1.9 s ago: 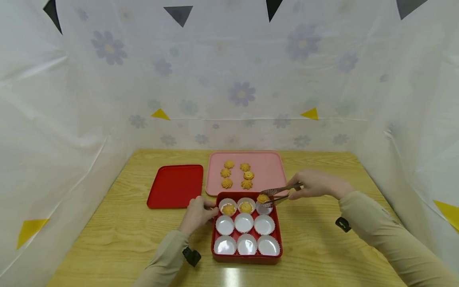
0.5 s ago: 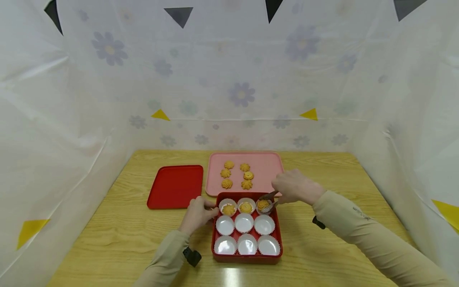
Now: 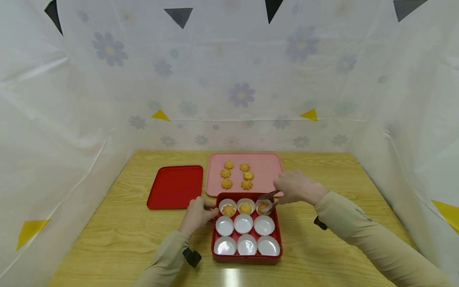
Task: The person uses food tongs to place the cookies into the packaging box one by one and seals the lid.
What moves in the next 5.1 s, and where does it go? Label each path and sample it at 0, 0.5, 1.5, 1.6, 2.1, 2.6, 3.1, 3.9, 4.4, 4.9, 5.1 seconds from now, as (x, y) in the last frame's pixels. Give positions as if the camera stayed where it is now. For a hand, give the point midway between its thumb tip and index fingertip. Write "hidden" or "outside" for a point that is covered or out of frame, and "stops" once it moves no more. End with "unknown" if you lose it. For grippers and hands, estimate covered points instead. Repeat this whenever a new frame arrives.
brown food tongs: (273, 199) (273, 196) (271, 186) (270, 187) (265, 182) (259, 183) stops
right hand: (285, 199) (285, 202) (278, 196) (278, 196) (271, 187) (267, 188) stops

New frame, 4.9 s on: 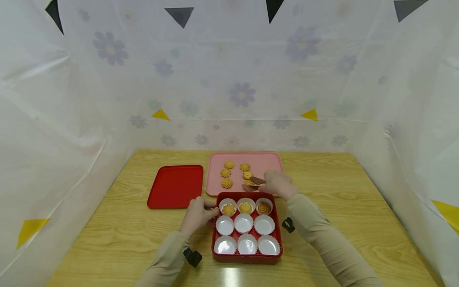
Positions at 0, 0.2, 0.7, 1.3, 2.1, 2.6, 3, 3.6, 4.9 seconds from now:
brown food tongs: (259, 184) (258, 184) (259, 183) (260, 183) (260, 183) (261, 180) (259, 180) (254, 195) (244, 216)
golden swirl cookie: (248, 183) (248, 183) (248, 183) (248, 183) (248, 183) (247, 178) (241, 177) (232, 196) (225, 223)
right hand: (266, 188) (266, 188) (267, 187) (267, 188) (268, 188) (268, 187) (265, 185) (261, 200) (257, 220)

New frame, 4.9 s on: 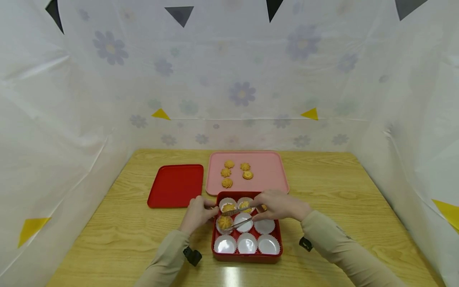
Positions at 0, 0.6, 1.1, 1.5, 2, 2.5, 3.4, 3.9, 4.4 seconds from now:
brown food tongs: (244, 215) (244, 215) (248, 210) (253, 202) (255, 193) (261, 182) (263, 177) (258, 176) (260, 176)
right hand: (257, 219) (257, 220) (255, 213) (260, 210) (260, 201) (266, 193) (269, 185) stops

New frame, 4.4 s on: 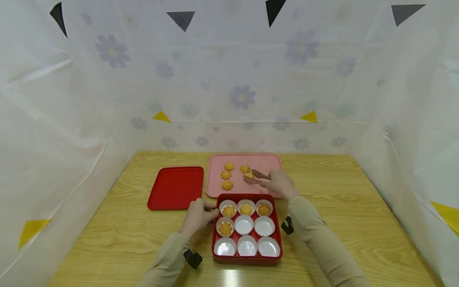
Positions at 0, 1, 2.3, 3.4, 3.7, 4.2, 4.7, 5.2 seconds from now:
brown food tongs: (260, 178) (258, 177) (259, 177) (260, 176) (264, 176) (270, 181) (268, 198) (265, 209)
golden swirl cookie: (249, 175) (248, 176) (249, 176) (250, 175) (252, 173) (254, 177) (249, 195) (244, 212)
right hand: (267, 186) (265, 184) (266, 183) (268, 183) (273, 185) (276, 189) (274, 205) (271, 214)

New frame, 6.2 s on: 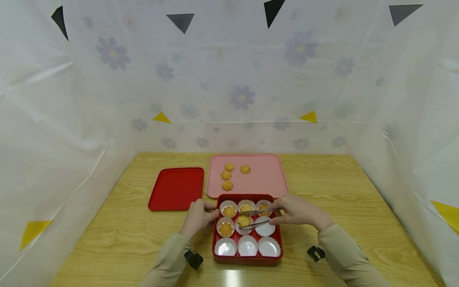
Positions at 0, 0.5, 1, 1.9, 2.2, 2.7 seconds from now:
brown food tongs: (262, 217) (263, 214) (266, 196) (269, 180) (266, 175) (256, 172)
right hand: (270, 220) (270, 218) (271, 201) (273, 186) (272, 180) (266, 177)

